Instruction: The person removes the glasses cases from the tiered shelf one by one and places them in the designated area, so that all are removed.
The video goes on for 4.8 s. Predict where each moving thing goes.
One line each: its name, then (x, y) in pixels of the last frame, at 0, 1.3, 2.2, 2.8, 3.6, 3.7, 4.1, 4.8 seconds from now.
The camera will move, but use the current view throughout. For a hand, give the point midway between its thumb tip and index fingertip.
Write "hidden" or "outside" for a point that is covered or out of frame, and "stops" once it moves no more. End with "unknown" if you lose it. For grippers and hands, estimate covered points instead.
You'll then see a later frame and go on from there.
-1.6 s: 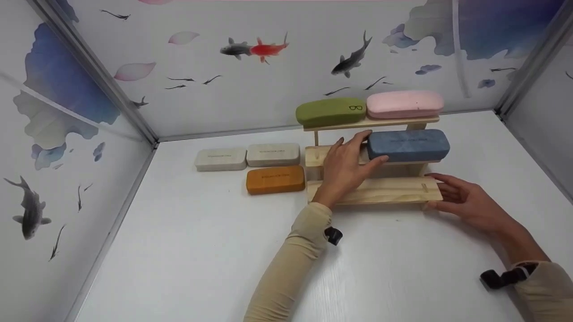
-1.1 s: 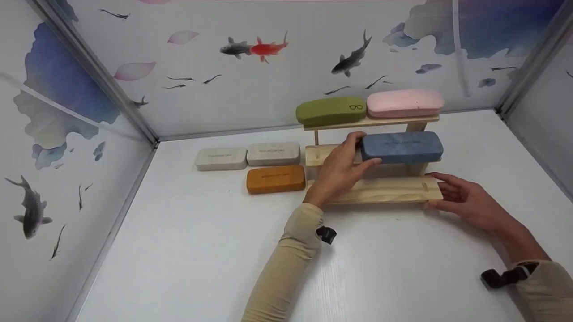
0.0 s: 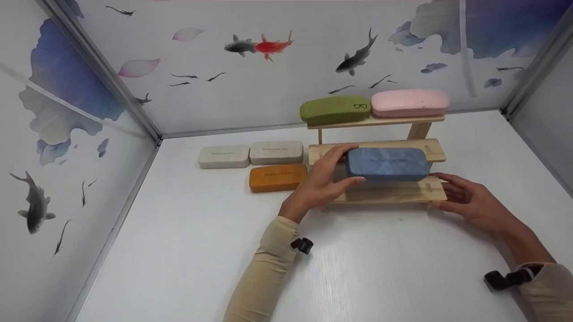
blue glasses case: (388, 164) (278, 157) (232, 174) (218, 184) stops
left hand: (365, 164) (261, 161) (217, 178) (203, 186) (203, 186) (204, 185) (203, 168) (247, 146)

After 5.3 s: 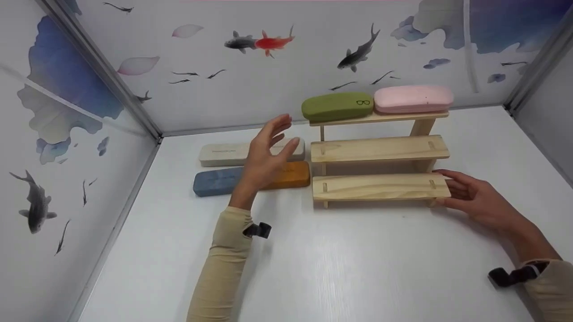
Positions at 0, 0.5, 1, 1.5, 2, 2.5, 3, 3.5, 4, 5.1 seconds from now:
green glasses case: (338, 106) (338, 106) (337, 107) (333, 110) (327, 117) (321, 128) (318, 133) (310, 147) (294, 162) (273, 188)
left hand: (298, 129) (313, 114) (319, 108) (321, 115) (314, 124) (306, 135) (302, 139) (294, 151) (281, 167) (260, 190)

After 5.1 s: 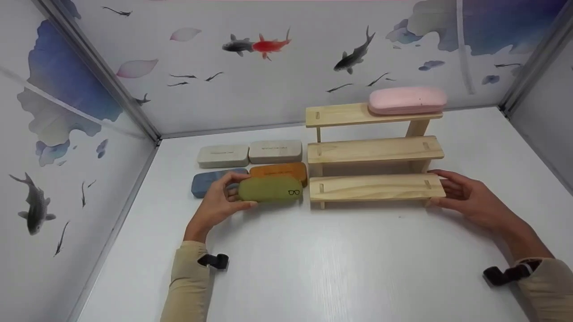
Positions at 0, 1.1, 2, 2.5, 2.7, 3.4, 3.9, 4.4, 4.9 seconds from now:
left hand: (258, 191) (265, 204) (265, 202) (265, 201) (263, 199) (286, 183) (321, 159) (345, 128) (354, 113)

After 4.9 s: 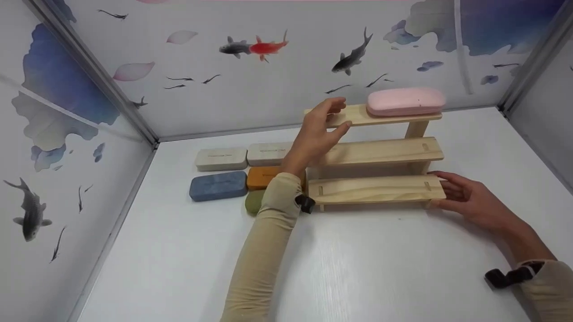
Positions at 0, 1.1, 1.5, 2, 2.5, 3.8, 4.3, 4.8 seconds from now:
pink glasses case: (406, 101) (408, 101) (406, 101) (399, 101) (391, 113) (337, 146) (304, 157) (285, 165)
left hand: (352, 115) (387, 103) (392, 104) (384, 105) (380, 119) (322, 154) (293, 166) (273, 172)

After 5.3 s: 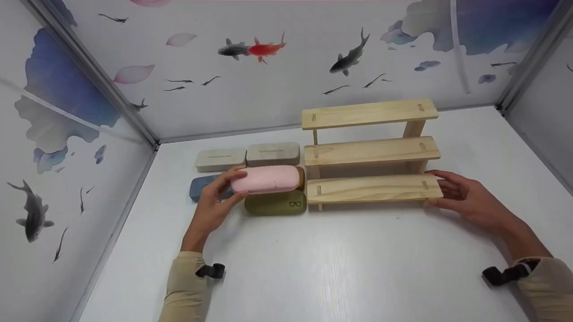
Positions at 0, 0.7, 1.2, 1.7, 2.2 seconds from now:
pink glasses case: (266, 179) (237, 194) (213, 202) (212, 209) (213, 209)
left hand: (252, 184) (224, 199) (201, 208) (201, 214) (203, 213)

